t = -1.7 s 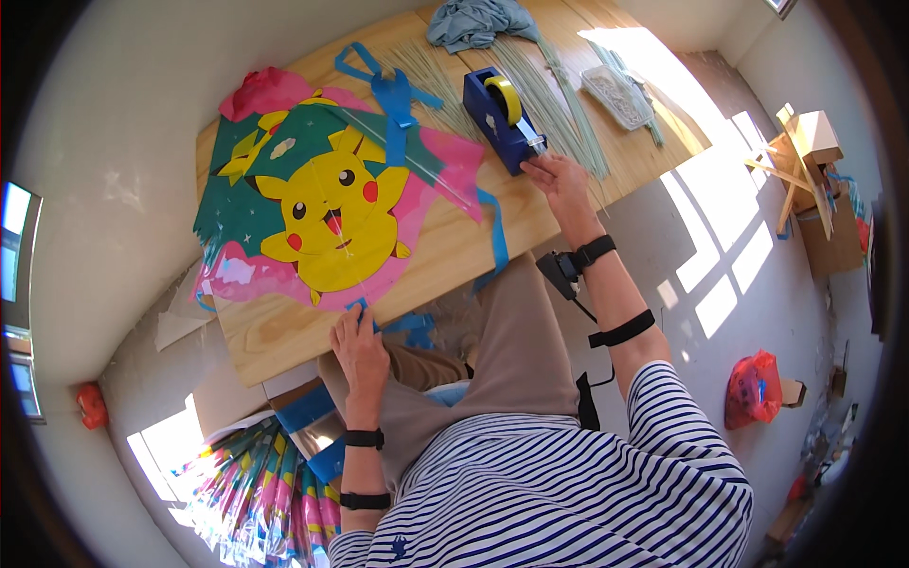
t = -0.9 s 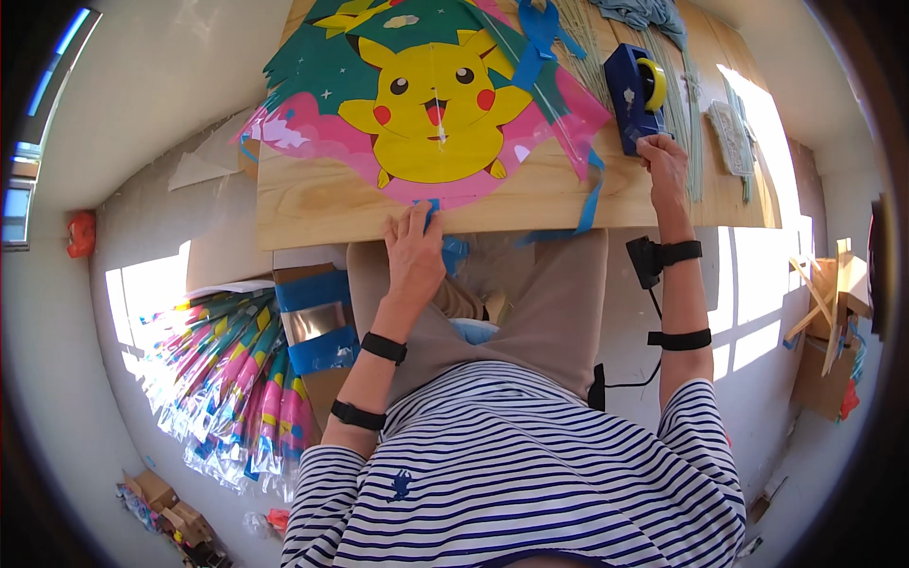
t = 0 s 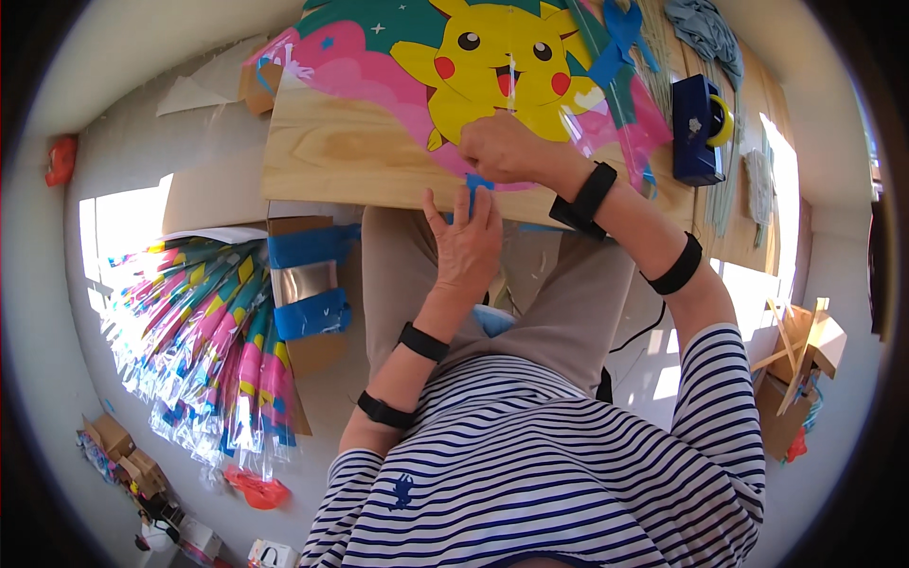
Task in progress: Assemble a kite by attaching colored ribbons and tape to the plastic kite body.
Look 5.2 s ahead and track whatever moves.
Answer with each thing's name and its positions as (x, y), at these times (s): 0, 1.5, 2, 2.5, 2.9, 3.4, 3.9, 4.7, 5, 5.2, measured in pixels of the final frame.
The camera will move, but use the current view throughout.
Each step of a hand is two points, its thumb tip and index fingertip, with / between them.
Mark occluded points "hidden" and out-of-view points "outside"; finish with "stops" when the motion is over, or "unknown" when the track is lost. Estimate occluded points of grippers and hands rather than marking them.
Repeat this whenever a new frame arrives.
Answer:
left hand: (488, 229)/(488, 202) (488, 227)/(491, 202) (485, 227)/(490, 200) (481, 226)/(489, 196) (454, 207)/(460, 181) (452, 213)/(461, 188) (442, 214)/(450, 187) stops
right hand: (484, 163)/(482, 161) (485, 159)/(484, 152) (480, 162)/(485, 153) (471, 166)/(482, 158) (471, 171)/(481, 159) (631, 146)/(641, 145) (706, 151)/(703, 156) (699, 183)/(690, 185) stops

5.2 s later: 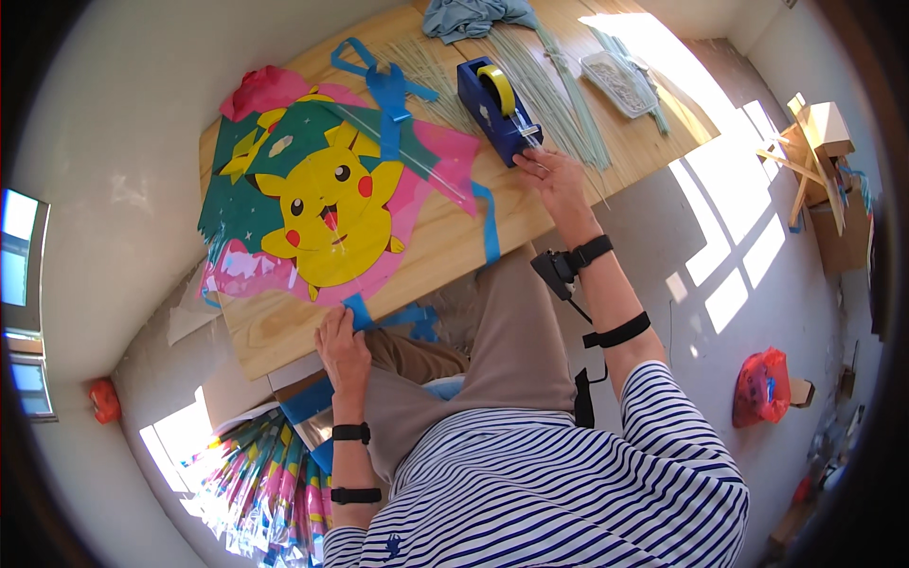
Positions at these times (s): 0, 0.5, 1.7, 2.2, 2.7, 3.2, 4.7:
piece of clear tape: (531, 138) (533, 153) (356, 283) (363, 288) (365, 289) (361, 291) (362, 281)
left hand: (359, 335)/(350, 312) (359, 335)/(350, 313) (384, 348)/(373, 329) (392, 340)/(381, 323) (391, 335)/(380, 319) (391, 331)/(378, 318) (393, 330)/(378, 312)
right hand: (536, 149)/(533, 148) (536, 156)/(534, 157) (357, 268)/(360, 271) (361, 275)/(362, 274) (362, 274)/(362, 272) (362, 275)/(362, 273) (351, 262)/(354, 251)

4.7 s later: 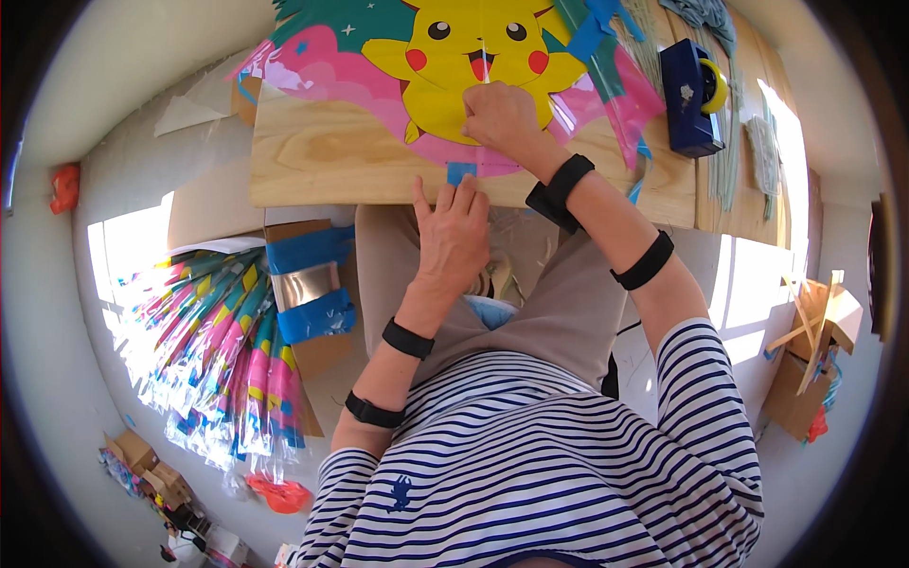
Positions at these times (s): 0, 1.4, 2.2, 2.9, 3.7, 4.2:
blue plastic ribbon: (599, 17) (599, 17) (533, 153) (541, 225) (507, 191) (499, 237)
left hand: (480, 225)/(479, 197) (461, 271)/(462, 257) (552, 202)/(544, 158) (579, 296)/(587, 241) (523, 274)/(505, 250) (524, 270)/(511, 236)
right hand: (466, 124)/(478, 115) (575, 51)/(565, 41) (556, 164)/(565, 157) (610, 242)/(619, 247) (637, 253)/(621, 222) (523, 295)/(521, 290)

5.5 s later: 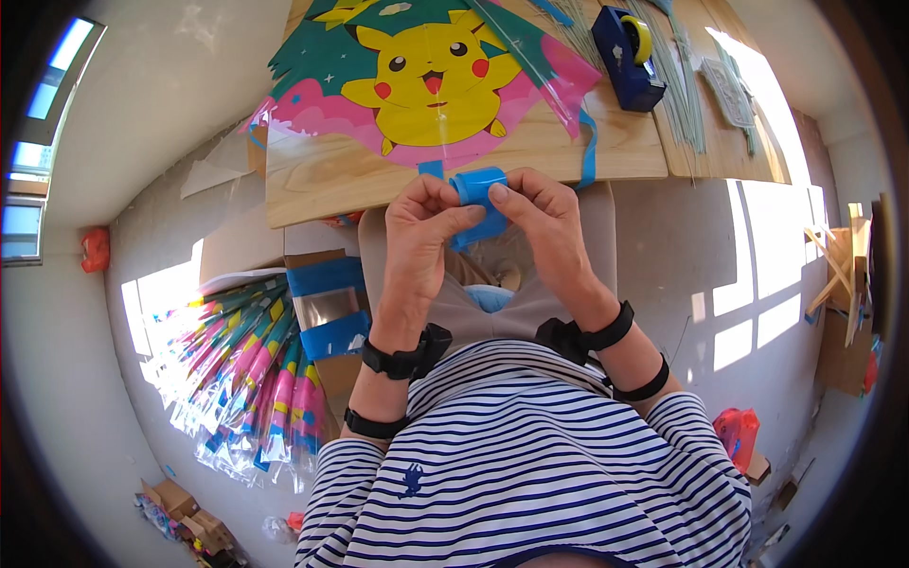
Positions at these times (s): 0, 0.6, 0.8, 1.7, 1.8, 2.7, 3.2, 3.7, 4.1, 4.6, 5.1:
blue plastic ribbon: (479, 195) (667, 185) (573, 245) (460, 189) (462, 186) (470, 188) (470, 187) (471, 188) (468, 168) (460, 164) (461, 166)
left hand: (475, 208)/(454, 200) (442, 257)/(448, 254) (461, 256)/(468, 248) (469, 182)/(466, 168) (473, 189)/(468, 173) (484, 212)/(474, 178) (484, 213)/(474, 178) (484, 212)/(476, 178) (478, 211)/(475, 177) stops

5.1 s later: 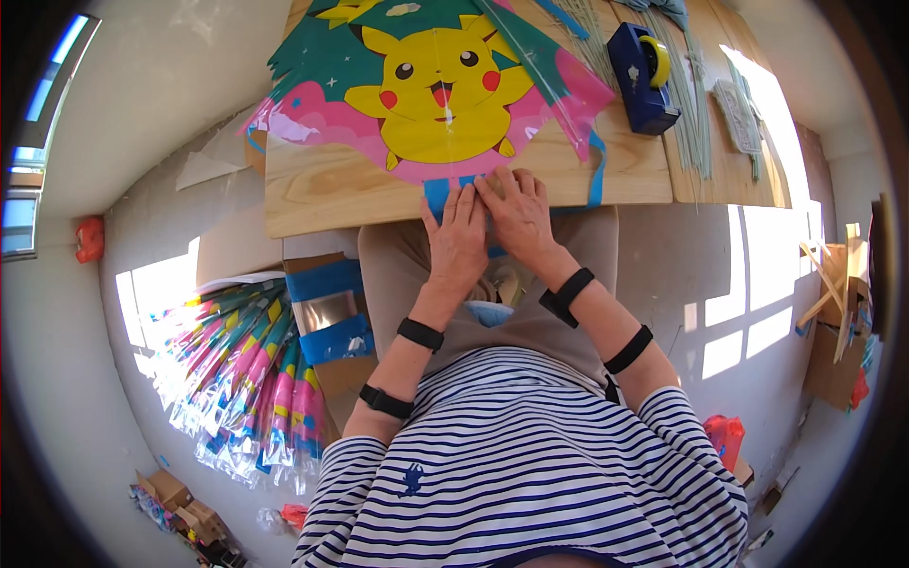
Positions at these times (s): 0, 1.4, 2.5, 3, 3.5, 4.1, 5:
piece of clear tape: hidden (664, 112) (659, 118) (653, 146) (506, 145) (459, 176) (457, 175)
right hand: (493, 207)/(483, 178) (667, 117)/(663, 121) (660, 130)/(657, 127) (651, 150)/(649, 150) (511, 144)/(512, 140) (472, 164)/(469, 165) (467, 166)/(463, 165)

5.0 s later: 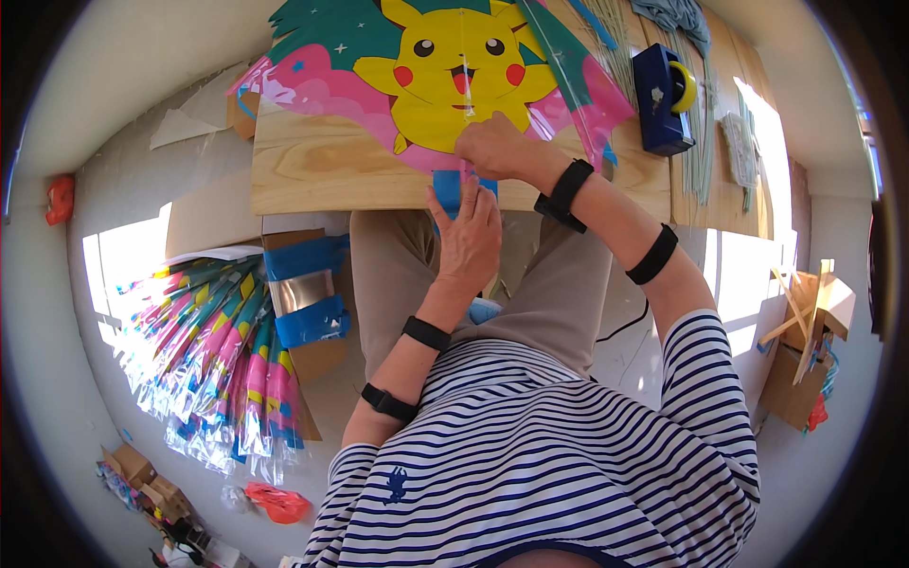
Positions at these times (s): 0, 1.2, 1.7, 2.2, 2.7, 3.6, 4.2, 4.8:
piece of clear tape: hidden hidden hidden hidden (668, 130) (668, 147) stops
left hand: (493, 225)/(491, 201) (494, 227)/(493, 202) (490, 239)/(490, 196) (482, 238)/(484, 197) stops
right hand: (475, 159)/(470, 157) (478, 160)/(489, 153) (477, 163)/(488, 155) (685, 129)/(690, 134) (675, 121)/(673, 129) (677, 158)/(667, 158) (666, 154)/(665, 152) (666, 147)/(666, 155)

